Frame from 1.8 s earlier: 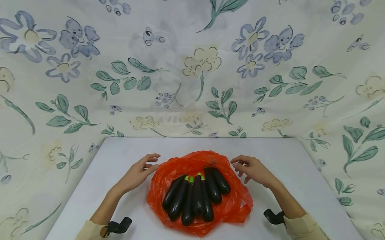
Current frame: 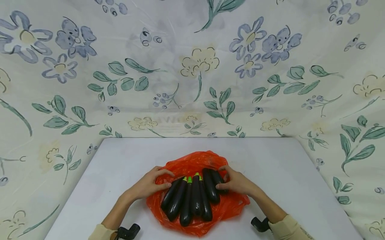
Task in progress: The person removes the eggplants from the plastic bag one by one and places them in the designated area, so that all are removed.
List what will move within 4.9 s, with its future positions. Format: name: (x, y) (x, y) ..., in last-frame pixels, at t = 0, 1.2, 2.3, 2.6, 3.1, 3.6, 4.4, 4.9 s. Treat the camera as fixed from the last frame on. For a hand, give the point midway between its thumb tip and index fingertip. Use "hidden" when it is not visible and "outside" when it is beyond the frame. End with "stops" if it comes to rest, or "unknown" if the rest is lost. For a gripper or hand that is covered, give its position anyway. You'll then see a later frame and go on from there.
dark purple eggplant: (219, 181) (218, 183) (223, 170) (230, 161) (238, 160) (238, 166) stops
left hand: (164, 180) (155, 180) stops
right hand: (207, 178) (209, 181) (217, 173) (223, 165) (229, 164) (229, 167) (230, 166) (231, 162)

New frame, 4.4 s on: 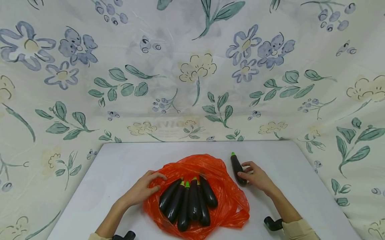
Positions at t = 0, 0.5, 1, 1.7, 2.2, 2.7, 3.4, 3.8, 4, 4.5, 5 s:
right hand: (229, 169) (229, 165) (223, 167) (207, 182) (201, 190) (198, 191) (200, 191) stops

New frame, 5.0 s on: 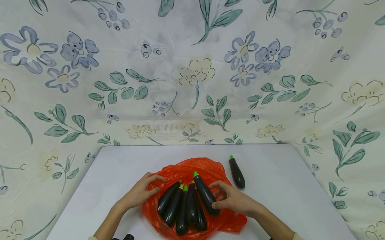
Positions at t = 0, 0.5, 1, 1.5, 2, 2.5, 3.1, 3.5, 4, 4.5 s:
dark purple eggplant: (206, 195) (210, 190) (220, 178) (229, 172) (235, 167) (242, 163) (246, 168) stops
right hand: (201, 194) (204, 190) (213, 178) (222, 172) (228, 166) (235, 163) (238, 168) stops

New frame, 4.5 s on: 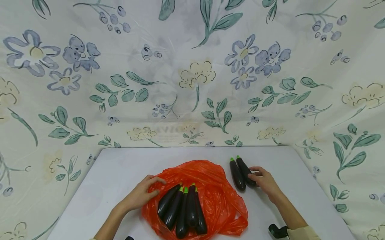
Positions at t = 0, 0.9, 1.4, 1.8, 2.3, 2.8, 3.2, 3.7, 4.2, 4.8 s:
right hand: (238, 171) (237, 171) (238, 171) (240, 171) (241, 168) (239, 167) (234, 167) (227, 171) (219, 176) (209, 183)

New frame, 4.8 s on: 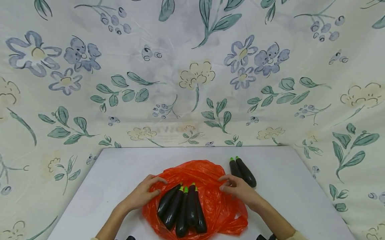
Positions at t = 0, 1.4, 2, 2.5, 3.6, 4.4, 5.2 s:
dark purple eggplant: (191, 205) (191, 205) (191, 205) (191, 205) (192, 206) (196, 203) (200, 202)
right hand: (209, 183) (195, 203) (188, 203) (184, 203) (182, 200) (186, 202) (191, 200)

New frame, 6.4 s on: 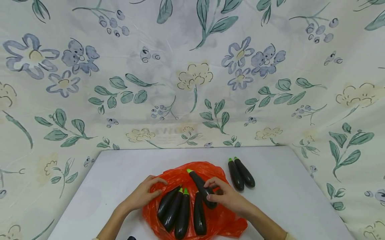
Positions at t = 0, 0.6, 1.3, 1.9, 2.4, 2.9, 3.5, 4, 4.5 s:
dark purple eggplant: (203, 189) (206, 180) (220, 168) (236, 163) (248, 161) (252, 165) (251, 169) stops
right hand: (196, 190) (201, 181) (215, 169) (229, 164) (241, 162) (245, 166) (245, 170) stops

